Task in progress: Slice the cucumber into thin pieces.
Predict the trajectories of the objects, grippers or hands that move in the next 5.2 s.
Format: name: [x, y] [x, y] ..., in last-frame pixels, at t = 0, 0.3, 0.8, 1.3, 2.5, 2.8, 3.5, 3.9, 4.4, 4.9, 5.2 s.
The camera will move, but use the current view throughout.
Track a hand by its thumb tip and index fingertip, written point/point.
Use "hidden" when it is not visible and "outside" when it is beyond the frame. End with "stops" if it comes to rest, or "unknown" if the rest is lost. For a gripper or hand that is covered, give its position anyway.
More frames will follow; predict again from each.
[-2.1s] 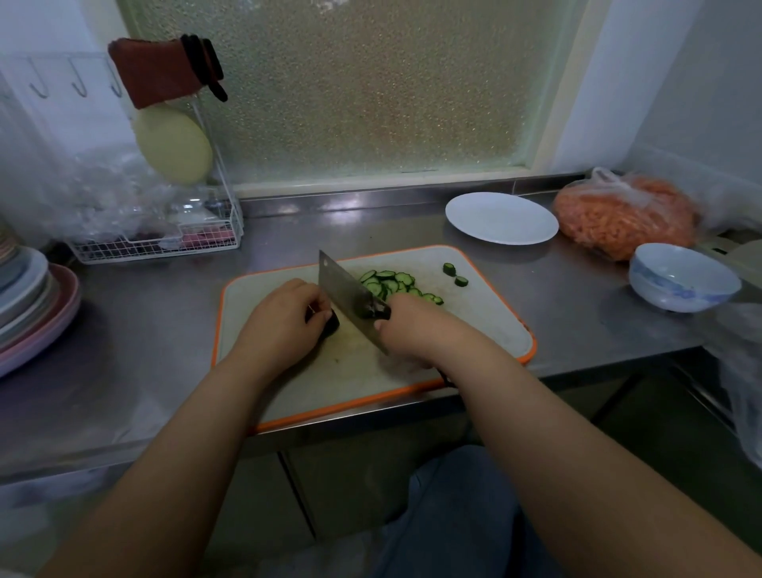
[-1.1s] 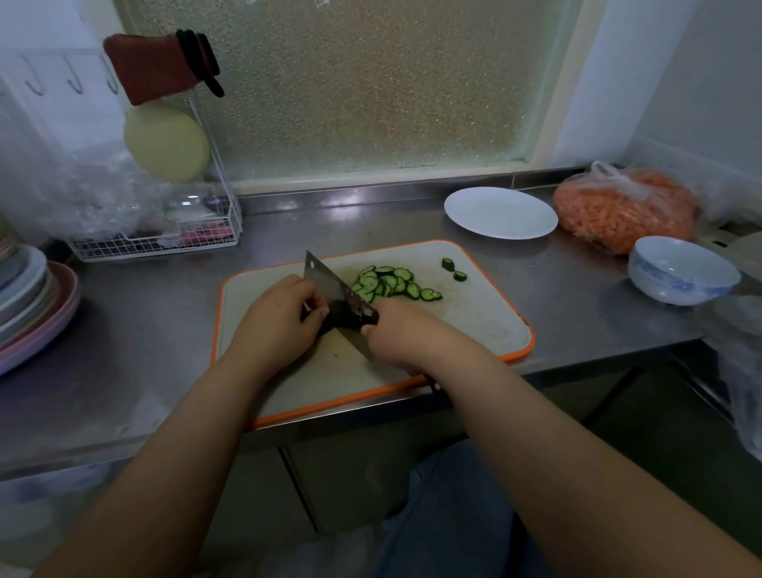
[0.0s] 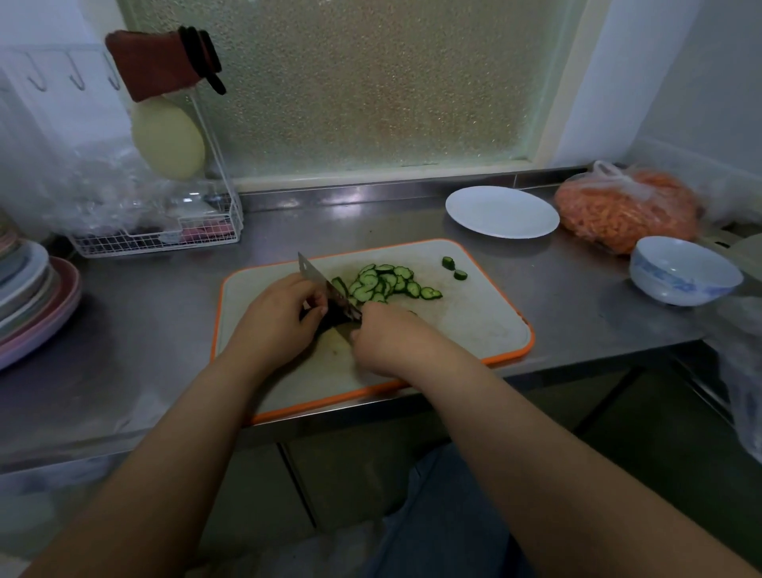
steel cleaver with black handle: [330, 291] [341, 297] [330, 283] [339, 298] [454, 267] [402, 258] [358, 284] [351, 275] [346, 278] [351, 288] [350, 278]
dark green cucumber: [319, 317] [319, 319] [319, 320] [319, 318] [269, 341] [318, 323] [324, 313] [334, 310] stops
pile of thin cucumber slices: [386, 284] [386, 284] [386, 284] [386, 284] [430, 295] [387, 280] stops
left hand: [320, 308]/[320, 308] [319, 310]/[319, 310] [321, 310]/[322, 312] [320, 309]/[318, 309] [400, 282]/[390, 267] [327, 283]/[326, 265] [343, 318]/[332, 301] [340, 305]/[340, 302] stops
right hand: [356, 332]/[361, 329] [366, 327]/[370, 325] [360, 320]/[363, 318] [362, 321]/[371, 331] [487, 292]/[500, 278] [430, 279]/[425, 286] [384, 301]/[389, 307] [389, 305]/[387, 305] [381, 307]/[380, 300] [378, 314]/[382, 310] [376, 309]/[381, 305]

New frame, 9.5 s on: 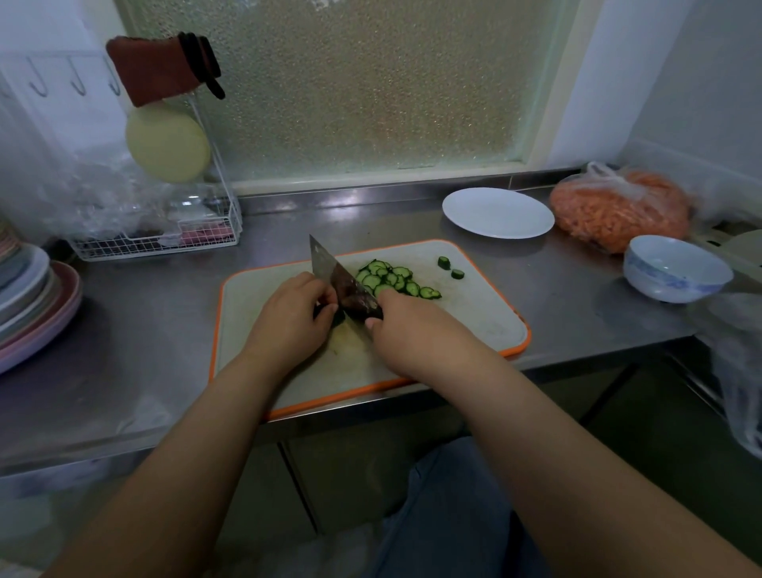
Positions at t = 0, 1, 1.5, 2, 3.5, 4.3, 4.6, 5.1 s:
steel cleaver with black handle: [342, 281] [340, 285] [334, 292] [336, 286] [333, 286] [339, 299] [334, 296] [327, 285]
right hand: [367, 315]/[374, 311] [365, 324]/[371, 320] [359, 331]/[365, 323] [363, 322]/[370, 319] [358, 318]/[367, 320] [367, 325]/[371, 321] [361, 324]/[368, 323] [358, 319]/[364, 316]

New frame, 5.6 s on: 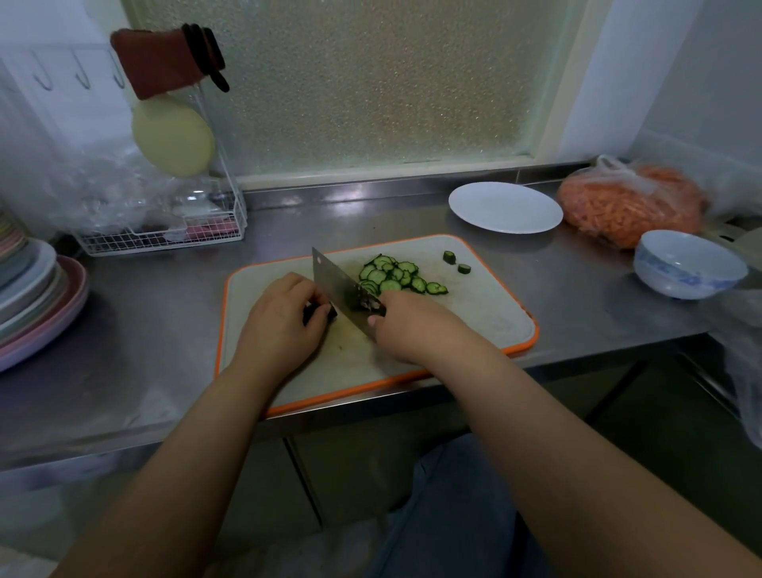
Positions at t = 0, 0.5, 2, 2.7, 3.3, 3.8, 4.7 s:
steel cleaver with black handle: [344, 293] [332, 283] [340, 277] [359, 274] [374, 277] [387, 280] [462, 254]
pile of thin cucumber slices: [394, 277] [394, 277] [394, 277] [394, 277] [400, 298] [401, 302] [393, 278]
left hand: [325, 307]/[321, 307] [325, 309]/[323, 310] [333, 308]/[334, 306] [336, 306]/[334, 305] [397, 318]/[412, 259] [431, 344]/[441, 269] [391, 271]/[375, 264]
right hand: [369, 314]/[376, 313] [360, 309]/[370, 309] [370, 307]/[377, 307] [386, 300]/[403, 316] [404, 286]/[423, 285] [427, 303]/[444, 258] [489, 277]/[503, 264]

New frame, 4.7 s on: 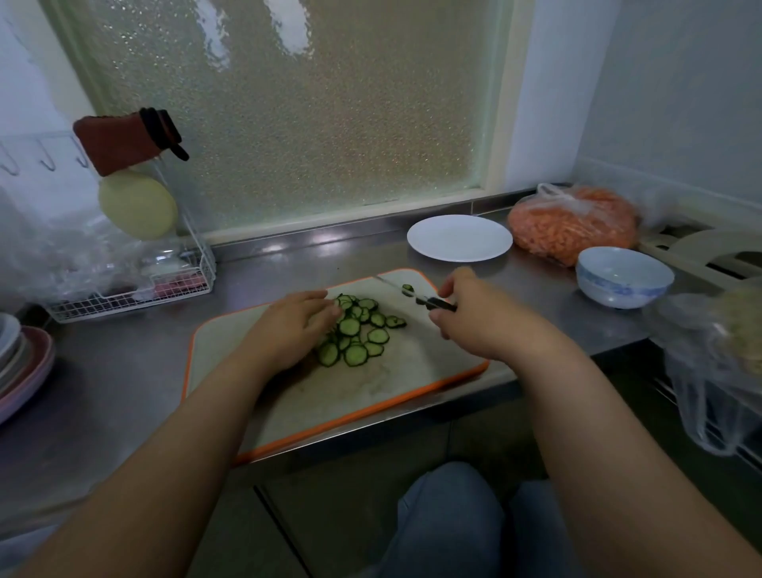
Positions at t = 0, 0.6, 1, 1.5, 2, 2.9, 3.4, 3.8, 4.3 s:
steel cleaver with black handle: [402, 290] [293, 324] [287, 317] [282, 326] [290, 331] [300, 334] [281, 324] [291, 334] [278, 325]
left hand: [342, 310]/[333, 304] [288, 354]/[280, 353] stops
right hand: [427, 308]/[441, 294] [321, 339]/[327, 350] [315, 339]/[329, 350] [309, 350]/[322, 354] [316, 356]/[330, 361] [322, 348]/[341, 358] [307, 347]/[323, 352] [314, 353]/[331, 361] [305, 348]/[323, 351]

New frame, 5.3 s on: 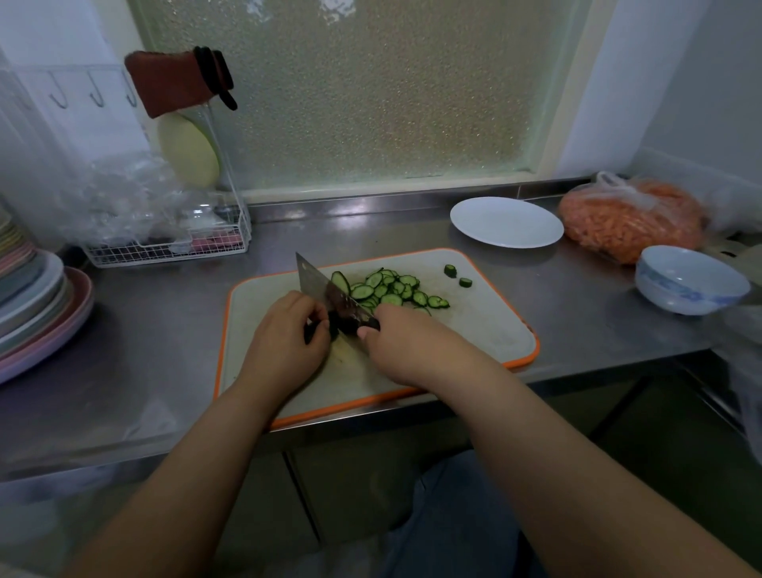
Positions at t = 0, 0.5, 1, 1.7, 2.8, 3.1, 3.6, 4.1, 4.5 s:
steel cleaver with black handle: [331, 297] [327, 297] [341, 307] [328, 296] [395, 306] [413, 309] [438, 246] [329, 295] [323, 289]
pile of thin cucumber slices: [389, 290] [389, 290] [389, 290] [389, 290] [395, 309] [399, 305] [391, 295] stops
left hand: [325, 324]/[323, 324] [325, 326]/[324, 324] [322, 326]/[321, 326] [324, 326]/[321, 326] [371, 333]/[405, 279] [381, 330]/[395, 279] [366, 283]/[363, 281] [327, 336]/[318, 326] [326, 327]/[322, 326]
right hand: [359, 323]/[372, 328] [351, 328]/[364, 332] [365, 324]/[379, 337] [354, 324]/[364, 329] [408, 307]/[425, 294] [437, 313]/[459, 283] [467, 273]/[471, 282] [362, 324]/[370, 337] [363, 319]/[368, 325]

